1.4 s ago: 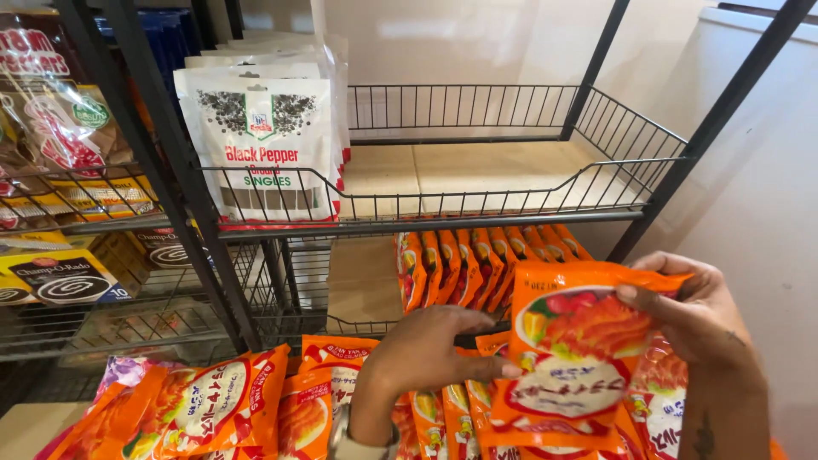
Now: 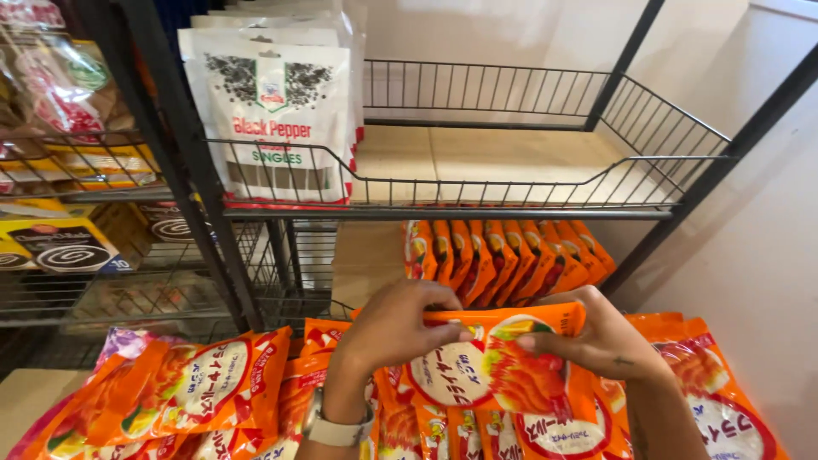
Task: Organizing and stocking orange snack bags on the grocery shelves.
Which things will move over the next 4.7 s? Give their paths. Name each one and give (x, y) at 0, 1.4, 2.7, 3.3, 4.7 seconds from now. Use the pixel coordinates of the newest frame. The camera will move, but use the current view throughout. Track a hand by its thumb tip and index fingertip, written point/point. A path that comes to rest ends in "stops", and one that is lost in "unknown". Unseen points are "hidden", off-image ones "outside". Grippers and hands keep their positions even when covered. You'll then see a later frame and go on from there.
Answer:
orange bread crumbs bag: (492, 371) (410, 256) (407, 235) (402, 243) (380, 255)
left hand: (467, 336)/(455, 320) (395, 263)/(401, 257) (403, 252)/(404, 239) (409, 257)/(415, 255) (356, 330)/(356, 318)
right hand: (529, 339)/(545, 304) (439, 255)/(442, 241) (421, 265)/(425, 230) (426, 298)/(419, 258) (406, 320)/(414, 301)

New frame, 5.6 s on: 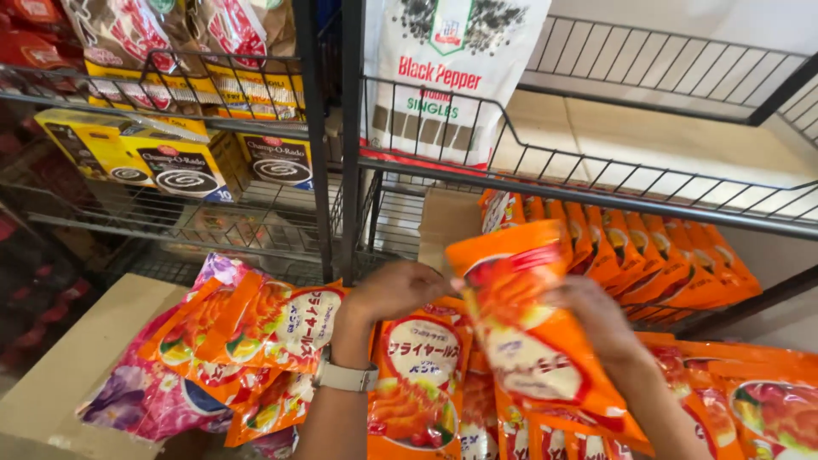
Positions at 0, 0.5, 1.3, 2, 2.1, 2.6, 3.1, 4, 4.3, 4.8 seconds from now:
orange bread crumbs bag: (530, 326) (505, 302) (485, 271) (580, 323) (572, 318) (585, 303) (559, 297) (594, 279) (590, 283) (612, 255)
left hand: (458, 289)/(440, 294) (470, 309)/(480, 268) (480, 320)/(484, 287) (575, 370)/(578, 294) (565, 349)/(572, 303) (580, 321)/(577, 276) (583, 283)/(566, 249) (597, 293)/(588, 267) (605, 318)/(597, 275) (606, 314)/(601, 272)
right hand: (555, 302)/(551, 296) (587, 265)/(547, 257) (523, 325)/(528, 302) (596, 330)/(611, 260) (594, 326)/(612, 256) (647, 312)/(641, 288) (621, 305)/(620, 283) (638, 301)/(636, 263) (634, 292)/(641, 262) (658, 290)/(656, 258)

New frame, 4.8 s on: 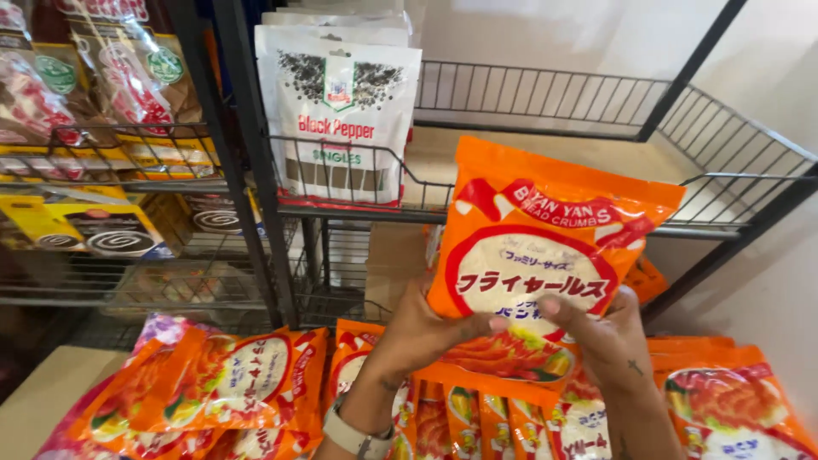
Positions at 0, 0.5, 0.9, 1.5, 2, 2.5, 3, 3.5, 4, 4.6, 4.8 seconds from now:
orange bread crumbs bag: (534, 271) (548, 258) (534, 243) (522, 259) (501, 381) (538, 368) (555, 362) (561, 357) (523, 372) (410, 292) (422, 267)
left hand: (502, 328)/(500, 290) (506, 330)/(500, 274) (509, 306)/(497, 259) (478, 295)/(474, 270) (459, 283)/(435, 236) (472, 279)/(467, 266) (492, 292)/(483, 279) (449, 261)/(432, 287) (453, 381)/(473, 326) (368, 274)/(388, 274) (389, 268)/(381, 251)
right hand: (550, 300)/(550, 272) (543, 304)/(535, 288) (538, 320)/(530, 299) (530, 315)/(533, 298) (531, 313)/(521, 291) (530, 300)/(526, 295) (538, 297)/(532, 288) (593, 282)/(573, 313) (539, 287)/(534, 311) (431, 307)/(434, 259) (440, 265)/(444, 231)

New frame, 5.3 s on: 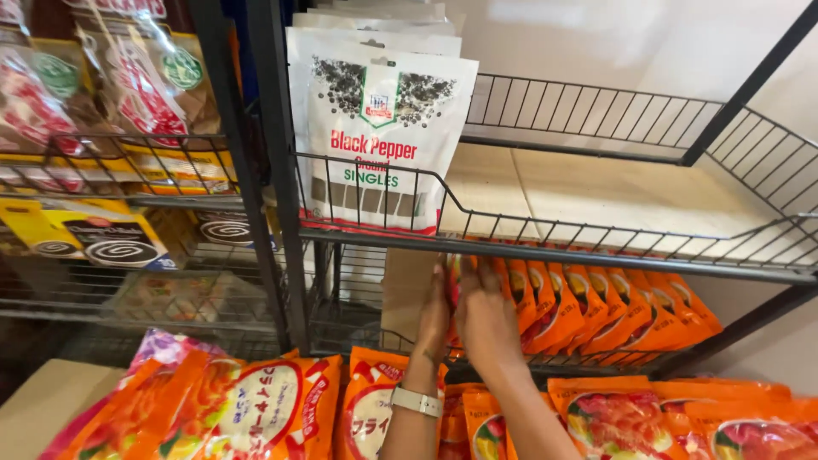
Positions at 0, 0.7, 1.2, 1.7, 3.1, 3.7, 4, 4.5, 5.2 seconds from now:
orange bread crumbs bag: (456, 294) (466, 294) (496, 337) (524, 312) stops
orange bread crumbs bag: (383, 419) (383, 419) (383, 419) outside (513, 371) (536, 392) (530, 405) (556, 366) (618, 348)
left hand: (435, 270)/(446, 263) (454, 277)/(450, 261) (470, 303)/(458, 280) (410, 384)/(394, 376) (499, 374)/(489, 335) (558, 385)/(524, 343) (574, 389)/(536, 344) (550, 417)/(521, 368) (563, 397)/(550, 354)
right hand: (470, 298)/(469, 259) (479, 323)/(472, 294) (512, 386)/(502, 373) (412, 459)/outside (524, 379)/(524, 342) (569, 374)/(557, 319) (571, 360)/(569, 340) (574, 362)/(556, 317) (536, 410)/(540, 369)

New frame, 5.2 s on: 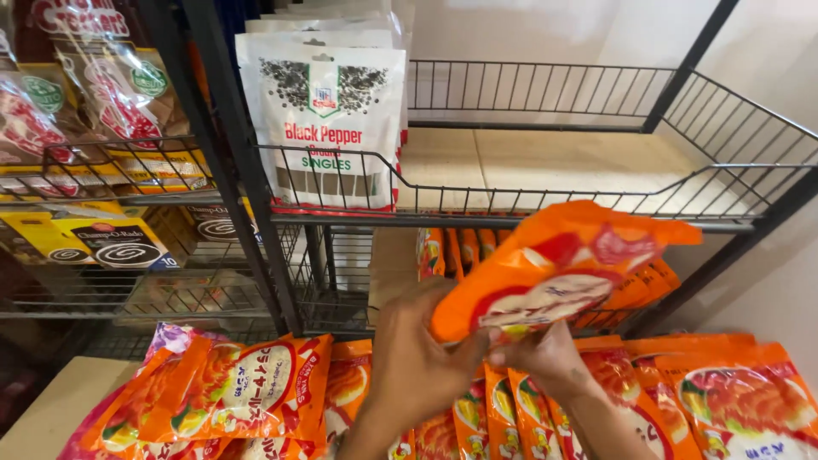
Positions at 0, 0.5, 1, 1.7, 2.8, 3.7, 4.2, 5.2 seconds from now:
orange bread crumbs bag: (543, 291) (552, 272) (471, 327) (496, 378) (473, 353) (533, 306) (539, 302) (438, 337)
left hand: (487, 332)/(477, 298) (510, 318)/(448, 277) (417, 339)/(416, 300) (471, 378)/(435, 326) (464, 355)/(428, 311) (466, 341)/(464, 310) (489, 351)/(483, 312) (399, 363)/(407, 328)
right hand: (492, 359)/(496, 324) (490, 351)/(492, 324) (630, 328)/(549, 286) (553, 352)/(554, 306) (521, 370)/(516, 333) (475, 372)/(475, 331) (497, 356)/(498, 328) (472, 376)/(475, 355)

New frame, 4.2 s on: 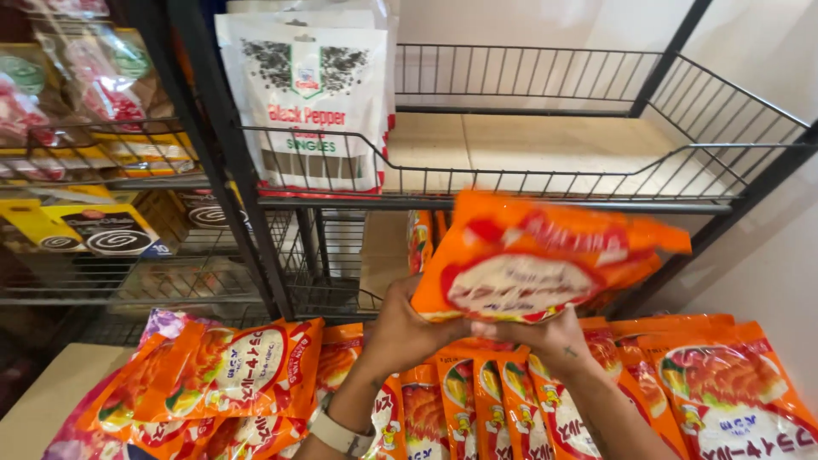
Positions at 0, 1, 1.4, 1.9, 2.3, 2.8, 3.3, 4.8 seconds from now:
orange bread crumbs bag: (527, 279) (427, 315) (374, 321) (393, 255) (407, 253) (409, 237) (410, 231) (380, 246)
left hand: (478, 326)/(472, 289) (391, 340)/(399, 307) (354, 292)/(365, 294) (378, 255)/(370, 233) (401, 235)/(402, 224) (399, 227)/(410, 219) (405, 232)/(408, 221) (322, 295)/(312, 303)
right hand: (486, 332)/(487, 306) (462, 351)/(465, 333) (413, 340)/(426, 276) (448, 270)/(444, 238) (435, 256)/(422, 226) (423, 252)/(408, 215) (426, 253)/(412, 224) (319, 371)/(329, 371)

